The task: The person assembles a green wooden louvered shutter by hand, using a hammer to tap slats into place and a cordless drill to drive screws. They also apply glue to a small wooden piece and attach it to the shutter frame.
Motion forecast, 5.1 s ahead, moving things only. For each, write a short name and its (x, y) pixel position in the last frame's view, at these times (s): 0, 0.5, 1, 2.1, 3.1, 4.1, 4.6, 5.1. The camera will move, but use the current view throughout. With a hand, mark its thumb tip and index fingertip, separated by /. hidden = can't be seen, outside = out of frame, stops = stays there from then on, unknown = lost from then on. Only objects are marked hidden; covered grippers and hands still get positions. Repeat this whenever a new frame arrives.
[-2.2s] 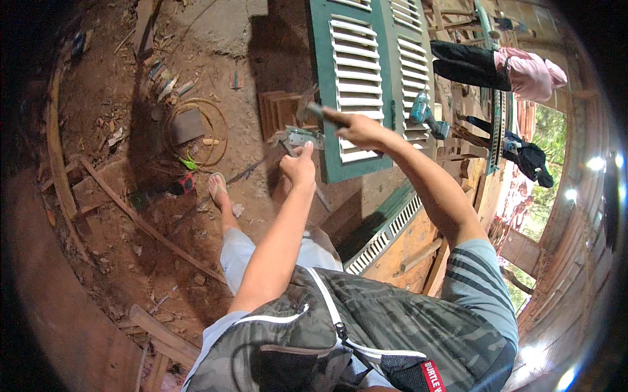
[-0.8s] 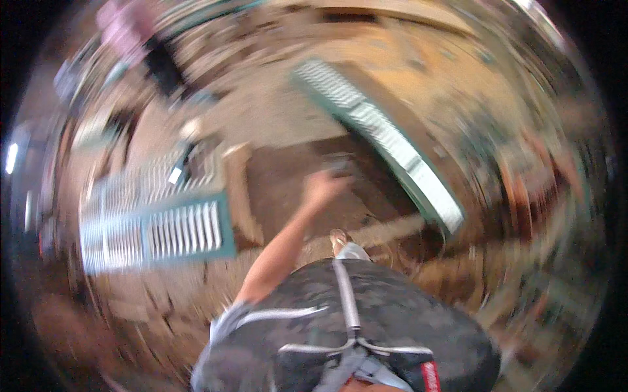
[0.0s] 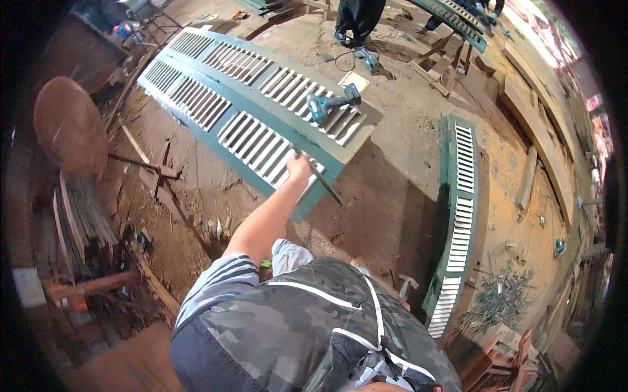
hammer with dark handle: (405, 289) (348, 273) (338, 174) (390, 115) (374, 147) (359, 115) stops
metal pry bar: (318, 176) (275, 79) stops
green louvered shutter with white slats: (221, 122) (219, 126) (203, 100) (230, 77) (228, 74) (252, 61) (242, 60) (227, 71)
small dark wooden piece: hidden hidden hidden hidden hidden (351, 97) (374, 85) (311, 108)
left hand: (305, 152)/(307, 154) (221, 153)/(218, 164) (227, 137)/(227, 141) (302, 100)/(294, 88) (253, 86)/(252, 92) (246, 88)/(245, 94) (259, 77)/(258, 83) (269, 72)/(266, 79)
right hand: (395, 293)/(392, 297) (334, 288)/(337, 292) (317, 196)/(331, 189) (365, 124)/(380, 121) (357, 156)/(367, 155) (350, 99)/(352, 97) (369, 91)/(371, 87) (312, 114)/(313, 109)

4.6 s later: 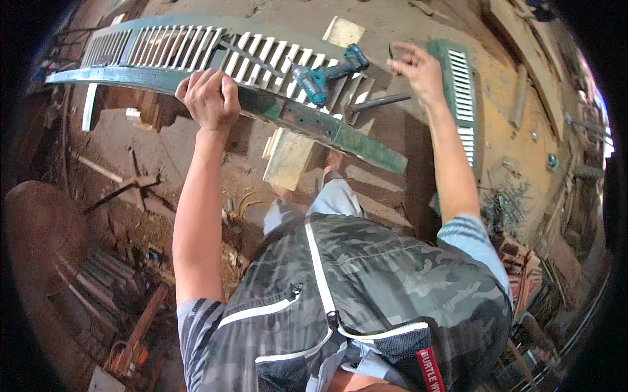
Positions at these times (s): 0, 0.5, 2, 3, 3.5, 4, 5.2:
green louvered shutter with white slats: (201, 88) (199, 91) (206, 95) (202, 96) (204, 102) (172, 96) (188, 95)
small dark wooden piece: (394, 53) (329, 118) (324, 110) (319, 109) (322, 115) stops
left hand: (229, 78)/(228, 83) (240, 64)/(238, 72) (310, 114)/(310, 90) (305, 107)/(307, 90) (310, 115)/(308, 95) (313, 127)/(315, 106) (300, 125)/(310, 119)
right hand: (387, 63)/(388, 55) (333, 126)/(334, 120) (337, 127)/(337, 121) (335, 127)/(335, 121) (338, 133)/(350, 112) (341, 131)/(339, 119) (340, 136)/(337, 130)

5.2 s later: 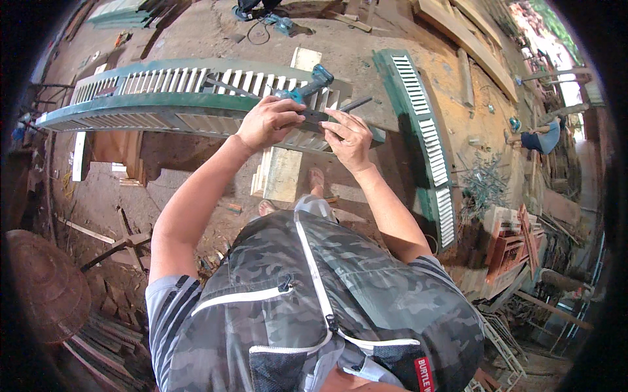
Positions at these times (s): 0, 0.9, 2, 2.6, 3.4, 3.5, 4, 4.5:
green louvered shutter with white slats: (196, 113) (225, 104) (181, 111) (176, 121) (186, 109) (192, 107) (212, 104) (218, 122)
small dark wooden piece: (312, 116) (303, 123) (317, 125) (323, 123) (311, 120) (308, 123) hidden hidden
left hand: (294, 127)/(301, 120) (292, 134)/(296, 114) (302, 137)/(302, 132) (304, 131)/(305, 125) (304, 131)/(306, 109) (298, 134)/(301, 111) (252, 167)/(263, 141) (257, 172)/(271, 139)
right hand: (327, 130)/(324, 124) (333, 141)/(342, 119) (326, 140)/(325, 134) (326, 131)/(323, 113) (323, 132)/(329, 101) (343, 128)/(354, 96) (388, 162)/(388, 163) (387, 162)/(385, 159)

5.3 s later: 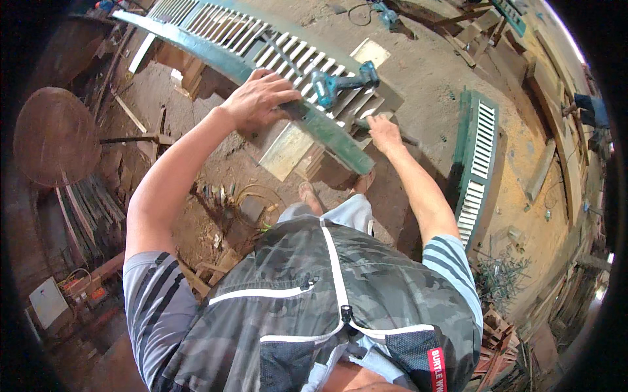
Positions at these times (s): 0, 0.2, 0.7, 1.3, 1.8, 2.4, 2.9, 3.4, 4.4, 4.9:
hammer with dark handle: (381, 129) (398, 155) (286, 157) (293, 144) (275, 149) (295, 145) (296, 134) (297, 133) (285, 150) (285, 142)
green louvered shutter with white slats: (235, 71) (232, 74) (229, 76) (224, 71) (219, 70) (219, 70) (222, 69) (223, 69) (209, 86) (220, 76)
small dark wooden piece: (293, 108) (299, 108) (305, 103) (305, 108) (307, 106) (306, 102) (307, 103) (304, 104) (283, 133) (299, 113)
left hand: (282, 118)/(298, 97) (290, 118)/(303, 96) (299, 115)/(307, 90) (297, 121)/(308, 97) (301, 117)/(310, 93) (299, 115)/(306, 91) (300, 114)/(309, 89) (298, 116)/(309, 90) (270, 143)/(285, 119) (288, 126)/(292, 99)
right hand: (368, 133)/(371, 123) (395, 159)/(405, 152) (280, 164)/(283, 155) (279, 141)/(285, 137) (265, 147)/(271, 141) (287, 140)/(296, 135) (280, 129)/(295, 136) (278, 138)/(296, 132) (273, 150)/(285, 145) (274, 146)/(281, 142)

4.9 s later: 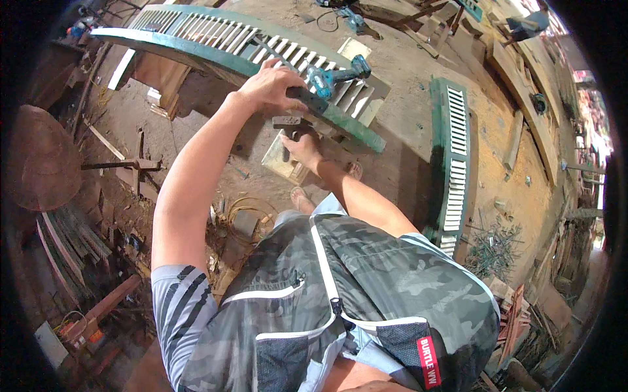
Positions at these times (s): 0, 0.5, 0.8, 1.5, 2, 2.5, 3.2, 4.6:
hammer with dark handle: (291, 132) (303, 135) (312, 128) (298, 140) (301, 140) (342, 165) (398, 130) hidden
green louvered shutter with white slats: (231, 65) (239, 53) (240, 54) (241, 54) (240, 50) (239, 53) (272, 35) (232, 15)
small dark wooden piece: (309, 99) (323, 77) (322, 77) (319, 80) (320, 78) (320, 78) (325, 68) hidden
left hand: (300, 111)/(301, 87) (317, 87)/(313, 67) (317, 86)/(314, 67) (313, 90)/(313, 68) (306, 94)/(316, 63) (318, 89)/(316, 64) (323, 66)/(318, 57) (273, 86)/(282, 77)
right hand: (278, 139)/(283, 136) (292, 123)/(308, 122) (296, 118)/(315, 115) (286, 129)/(302, 128) (286, 137)/(300, 137) (336, 173)/(339, 156) (370, 116)/(367, 109) (451, 117)/(452, 121)

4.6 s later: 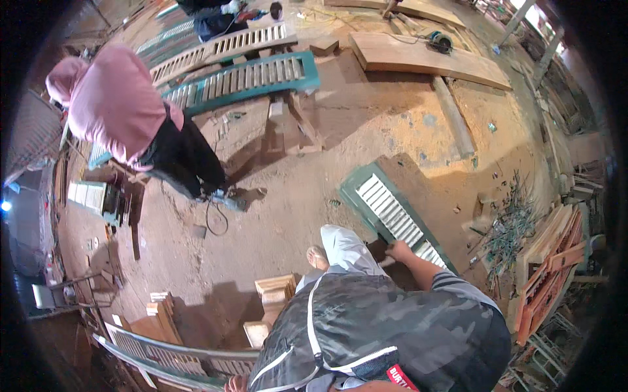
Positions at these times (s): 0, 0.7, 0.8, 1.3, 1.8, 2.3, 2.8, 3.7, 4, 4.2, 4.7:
green louvered shutter with white slats: (177, 363) hidden hidden hidden hidden hidden hidden hidden hidden hidden (224, 387)
white glue bottle with red nozzle: hidden (318, 84) (318, 84) (318, 84) (320, 93) (392, 110) (467, 80) (474, 83) (476, 73) (468, 69) (397, 162)
left hand: (243, 382)/(241, 371) (315, 82)/(309, 74) (314, 75)/(304, 66) (314, 70)/(297, 58) (317, 73)/(300, 59) (314, 86)/(298, 71) (292, 122)/(291, 109) (269, 182)/(265, 178) (278, 212)/(273, 210) (287, 237)/(281, 236) (322, 275)/(322, 281)
right hand: (382, 252)/(386, 251) (368, 153)/(373, 152) (361, 134)/(365, 133) (315, 105)/(314, 104) (316, 106)/(316, 103) (386, 124)/(395, 124) (459, 80)/(471, 84) (477, 88)/(480, 84) (479, 76)/(482, 72) (471, 75)/(479, 73) (391, 161)/(389, 156)

